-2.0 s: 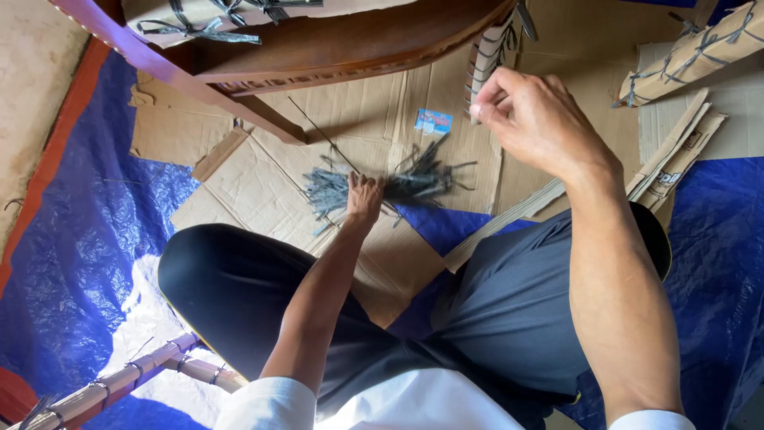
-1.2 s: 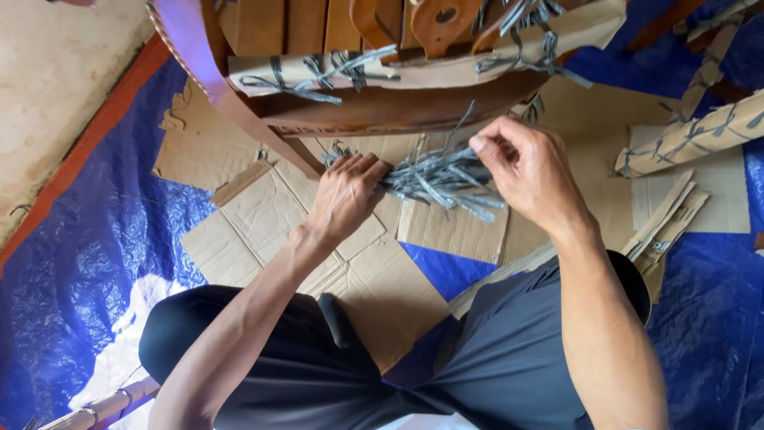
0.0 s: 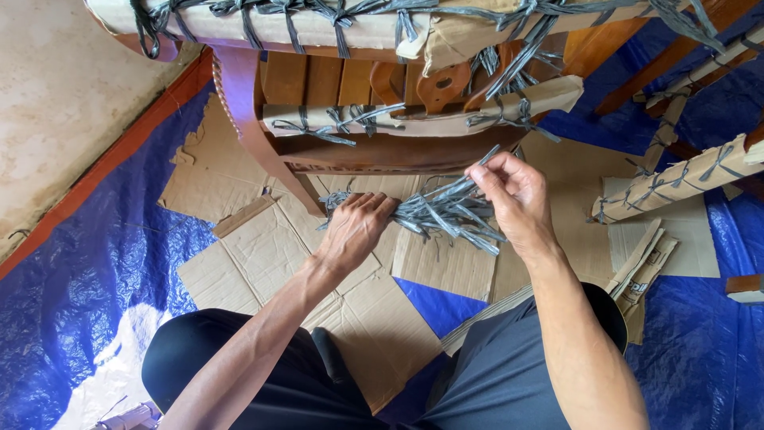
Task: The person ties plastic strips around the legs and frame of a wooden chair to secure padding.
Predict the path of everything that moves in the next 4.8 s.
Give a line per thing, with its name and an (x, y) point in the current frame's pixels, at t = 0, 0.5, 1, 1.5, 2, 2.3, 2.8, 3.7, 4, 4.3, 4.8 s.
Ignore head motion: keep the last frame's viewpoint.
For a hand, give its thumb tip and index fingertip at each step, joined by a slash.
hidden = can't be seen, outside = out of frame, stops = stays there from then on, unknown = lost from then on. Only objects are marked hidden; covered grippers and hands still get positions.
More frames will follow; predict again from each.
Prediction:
bundle of grey plastic strips: (408, 213) (405, 212) (404, 219) (400, 226) (394, 232) (397, 249) stops
grey plastic strip: (460, 184) (476, 174) (515, 168) (562, 163) (565, 170) (523, 175) (429, 184) (409, 187) (408, 188) (409, 189) (575, 178)
left hand: (389, 215)/(393, 205) (387, 214)/(389, 207) (387, 220)/(388, 216) (381, 224)/(383, 226) (383, 233)/(386, 228) (409, 234)/(409, 203) (429, 208)/(424, 184) (400, 182)/(398, 167) (398, 180)/(395, 168) (398, 180)/(397, 167) (397, 176)/(395, 157)
right hand: (475, 171)/(472, 175) (503, 158)/(501, 165) (580, 144)/(570, 148) (619, 145)/(609, 148) (615, 141)/(607, 146) (549, 141)/(543, 146) (428, 191)/(433, 188) (423, 200)/(421, 198) (422, 201)/(421, 199) (423, 203)/(422, 201) (611, 134)/(601, 137)

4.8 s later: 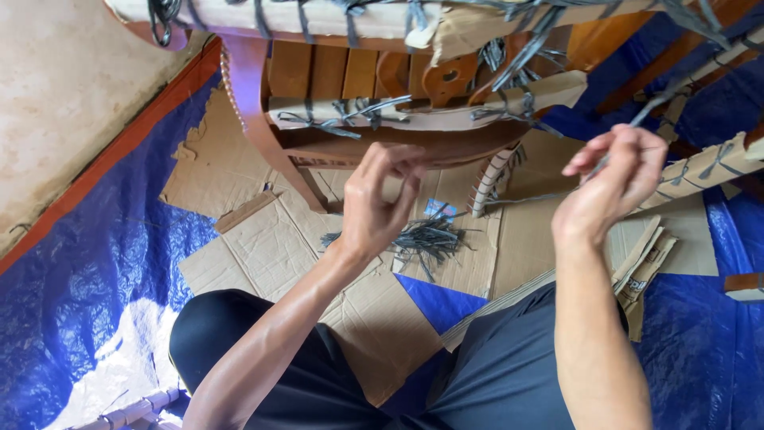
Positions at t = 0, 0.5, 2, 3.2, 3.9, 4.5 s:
grey plastic strip: (591, 174) (553, 195) (562, 135) (604, 84) (592, 111) (582, 129)
left hand: (418, 168)/(417, 149) (542, 135)/(589, 75) (577, 84)/(578, 62) (575, 132)/(638, 93) (560, 94)/(577, 75) (609, 81)/(572, 76)
right hand: (629, 131)/(619, 134) (544, 129)/(541, 140) (545, 125)/(544, 130) (581, 100)/(581, 98) (564, 107)/(560, 104) (578, 91)/(588, 105)

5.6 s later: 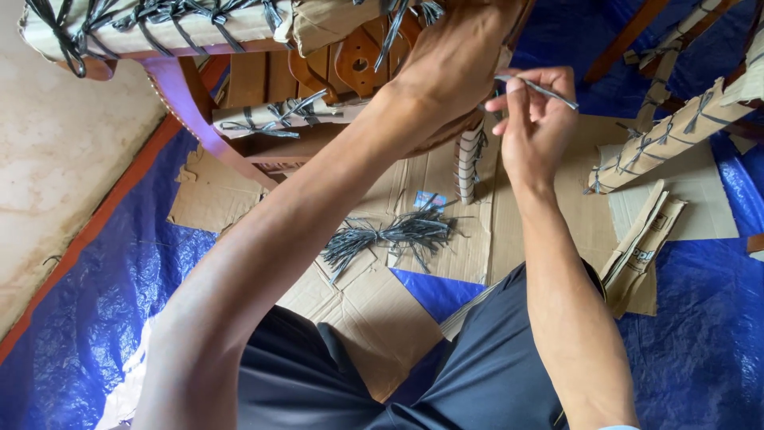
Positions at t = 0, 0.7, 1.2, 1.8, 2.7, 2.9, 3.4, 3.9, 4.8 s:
grey plastic strip: (519, 82) (538, 50) (535, 55) (513, 54) (517, 51) (517, 52) (518, 56) (502, 73) (490, 95)
wooden chair with cardboard padding: (334, 100) (334, 100) (334, 100) (334, 100) (334, 100) (334, 100) (334, 100) (334, 100) (335, 116)
left hand: (481, 43)/(510, 4) (499, 50)/(525, 19) (475, 74)/(479, 66) (474, 63)/(475, 55) (473, 88)/(483, 51) (471, 84)/(489, 53) (476, 81)/(480, 55) (463, 79)/(468, 57) (175, 129)/(216, 127)
right hand: (512, 79)/(515, 79) (505, 67)/(502, 65) (495, 65)/(505, 72) (489, 75)/(496, 64) (500, 77)/(496, 68) (498, 75)/(497, 71) (505, 70)/(509, 77) (524, 72)/(526, 70) (490, 105)/(512, 92)

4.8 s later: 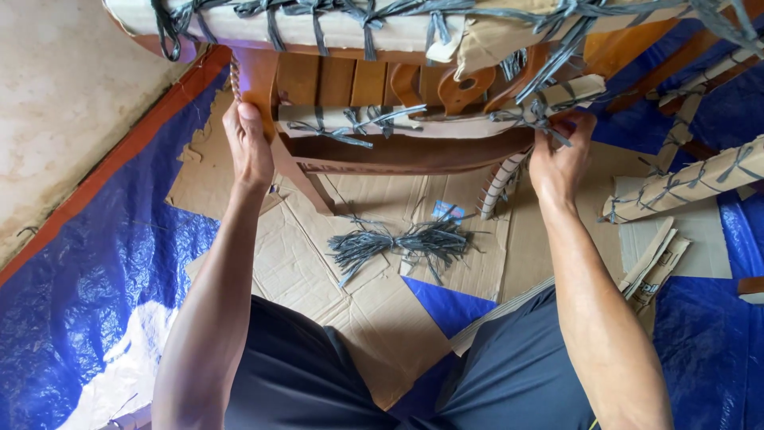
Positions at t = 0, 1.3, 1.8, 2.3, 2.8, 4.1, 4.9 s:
bundle of grey plastic strips: (398, 242) (398, 242) (398, 242) (398, 242) (402, 239) (466, 268) (466, 268)
wooden chair with cardboard padding: (415, 116) (423, 115) (446, 116) (450, 123) (451, 115) (399, 81) (425, 84)
left hand: (245, 106)/(272, 110) (249, 103)/(269, 124) (272, 115)/(284, 134) (284, 123)/(301, 129) (288, 118)/(307, 115) (232, 120)/(250, 81) (295, 116)/(304, 75)
right hand: (538, 125)/(562, 115) (544, 129)/(565, 111) (558, 117)/(576, 105) (581, 108)/(600, 97) (383, 237)/(395, 211) (588, 324)/(583, 330) (519, 280)/(524, 283)

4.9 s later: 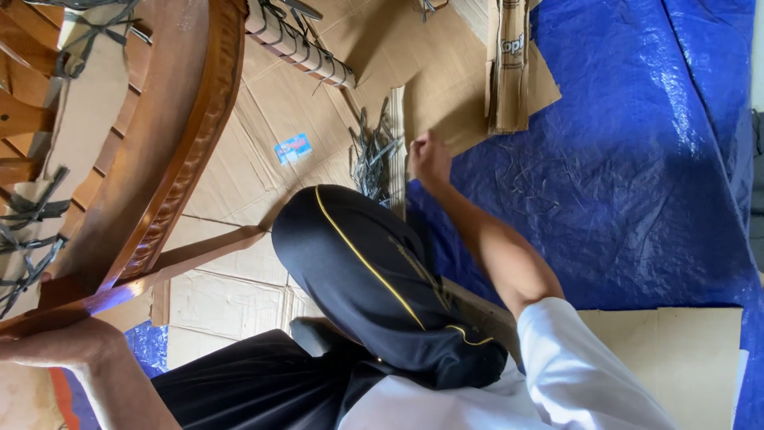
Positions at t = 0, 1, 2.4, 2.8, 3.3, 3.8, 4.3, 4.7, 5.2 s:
bundle of grey plastic strips: (374, 167) (374, 167) (374, 167) (374, 167) (374, 167) (374, 167) (361, 202) (240, 257) (183, 296)
wooden chair with cardboard padding: (95, 131) (58, 199) outside stops
long folded cardboard piece: hidden (488, 4) (173, 319) (154, 304) (137, 316) (121, 343) (122, 341) (98, 355) (102, 351)
left hand: outside outside (225, 295)/(209, 291) (205, 274)/(186, 277) (180, 280)/(126, 285) (181, 273)/(154, 277) (179, 275)/(154, 276) (173, 274)/(121, 300) (182, 279)/(182, 284)
right hand: (413, 142)/(421, 139) (523, 82)/(524, 75) (236, 286)/(231, 269) (206, 269)/(202, 244) (216, 249)/(206, 244) (302, 198)/(297, 195) (369, 199)/(365, 199) (269, 238)/(259, 230) (217, 276)/(221, 258)

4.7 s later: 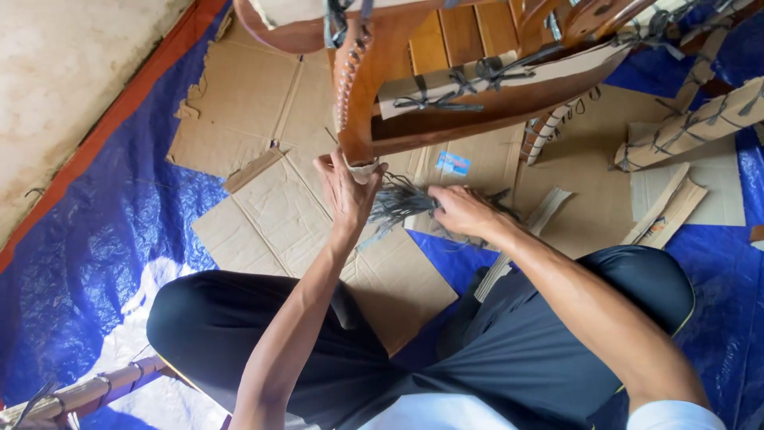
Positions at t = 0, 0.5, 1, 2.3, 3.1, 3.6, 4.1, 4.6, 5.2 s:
bundle of grey plastic strips: (439, 205) (416, 194) (414, 188) (465, 196) (507, 200) stops
long folded cardboard piece: (362, 172) (368, 173) (368, 173) (368, 173) (368, 173) (370, 181) (369, 181) (374, 187) (374, 187)
grey plastic strip: hidden hidden (369, 189) (387, 181) (381, 175) (379, 174) (377, 172) (367, 174) (353, 176)
left hand: (382, 165)/(340, 143) (368, 172)/(359, 173) (365, 193)/(369, 181) (356, 180)/(358, 176) (366, 180)/(357, 176) (384, 177)/(356, 164) (382, 181)/(356, 166) (359, 173)/(353, 160) (344, 170)/(351, 173)
right hand: (440, 210)/(431, 197) (402, 197)/(406, 189) (407, 190)/(405, 184) (465, 193)/(462, 192) (401, 176)/(398, 185) (402, 168)/(394, 159) (386, 175)/(389, 180) (370, 178)/(373, 165) (367, 181)/(387, 162)

